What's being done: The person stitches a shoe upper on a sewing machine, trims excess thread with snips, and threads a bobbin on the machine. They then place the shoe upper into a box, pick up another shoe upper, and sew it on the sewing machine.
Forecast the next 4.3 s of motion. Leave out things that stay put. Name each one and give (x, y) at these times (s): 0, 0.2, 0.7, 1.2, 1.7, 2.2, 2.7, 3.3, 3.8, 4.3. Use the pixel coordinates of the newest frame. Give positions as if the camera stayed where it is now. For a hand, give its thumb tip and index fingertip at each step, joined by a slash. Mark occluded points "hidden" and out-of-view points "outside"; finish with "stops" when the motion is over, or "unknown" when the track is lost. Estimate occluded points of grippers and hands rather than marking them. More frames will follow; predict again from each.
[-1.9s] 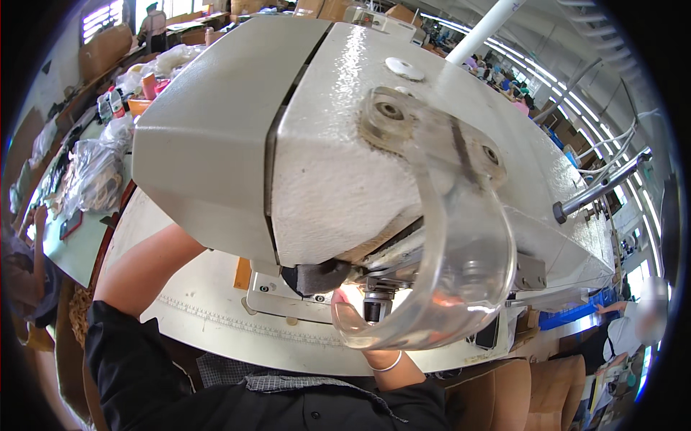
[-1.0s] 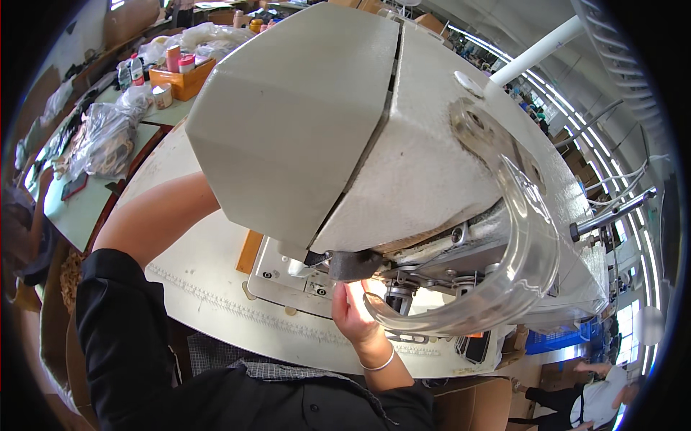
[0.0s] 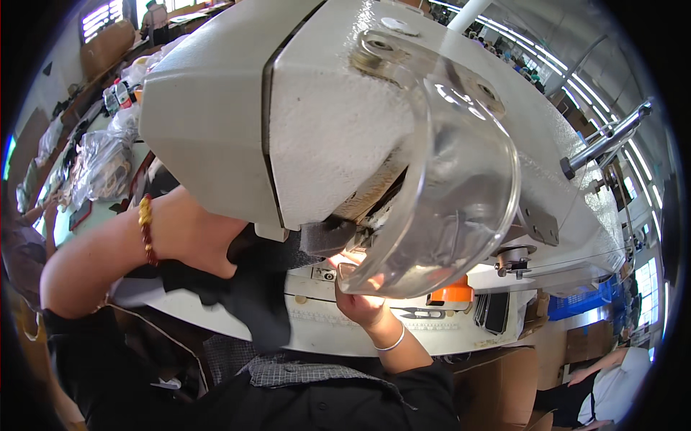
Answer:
black and brown shoe upper: (240, 272) (245, 264) (242, 263) (248, 280) (252, 304) (266, 320) (268, 313) (264, 283) (266, 285) (292, 293)
left hand: (234, 261)/(270, 218) (238, 261)/(274, 219) (241, 252)/(268, 211) (254, 270)/(259, 200) (276, 299)/(265, 211) (304, 220)/(299, 209) (301, 217)/(302, 210) (302, 196)/(312, 186) (298, 200)/(305, 189) (288, 201)/(293, 191)
right hand: (337, 276)/(329, 256) (345, 272)/(335, 264) (341, 265)/(328, 253) (319, 300)/(308, 278) (287, 301)/(287, 273) (296, 297)/(305, 310) (297, 288)/(313, 311) (301, 265)/(299, 266) (315, 287)/(318, 258) (347, 267)/(342, 261)

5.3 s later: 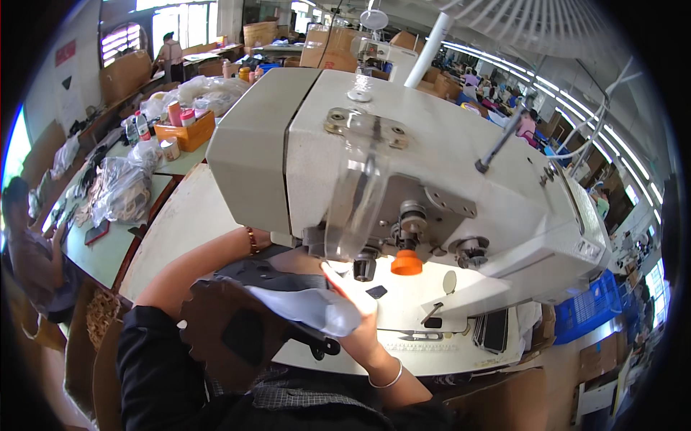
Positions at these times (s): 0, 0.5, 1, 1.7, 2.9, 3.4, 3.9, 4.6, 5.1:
black and brown shoe upper: (270, 302) (205, 251) (245, 285) (243, 276) (249, 274) (248, 271) (246, 268) stops
left hand: (289, 210)/(292, 204) (269, 315)/(270, 309) (198, 305)/(181, 292) (200, 290)/(181, 261) (206, 290)/(181, 263) (208, 288)/(186, 261) (208, 282)/(188, 256) (207, 280)/(192, 249) (207, 270)/(195, 245)
right hand: (324, 297)/(321, 274) (300, 300)/(296, 281) (295, 301)/(293, 292) (310, 300)/(302, 302) (316, 296)/(311, 298) (316, 293)/(318, 297) (321, 285)/(313, 303) (312, 298)/(307, 300) (310, 304)/(305, 303)

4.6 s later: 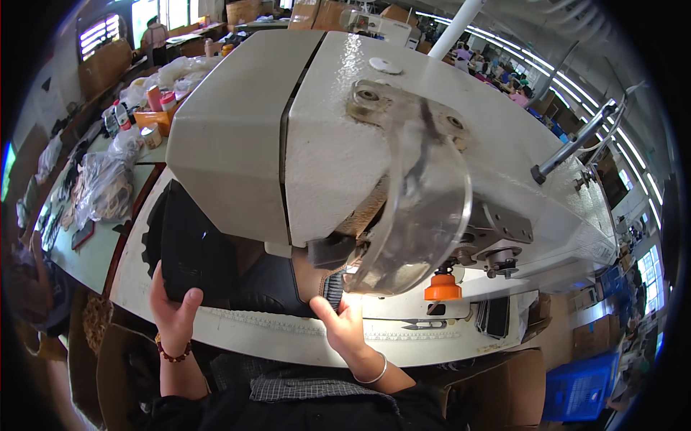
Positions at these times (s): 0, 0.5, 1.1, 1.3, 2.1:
left hand: (197, 287)/(177, 252) (195, 275)/(180, 246) (200, 254)/(189, 230) (201, 260)/(187, 235) (177, 263)/(159, 241)
right hand: (312, 296)/(307, 298) (310, 299)/(304, 298) (314, 287)/(312, 287) (317, 284)/(315, 289) (303, 280)/(302, 290)

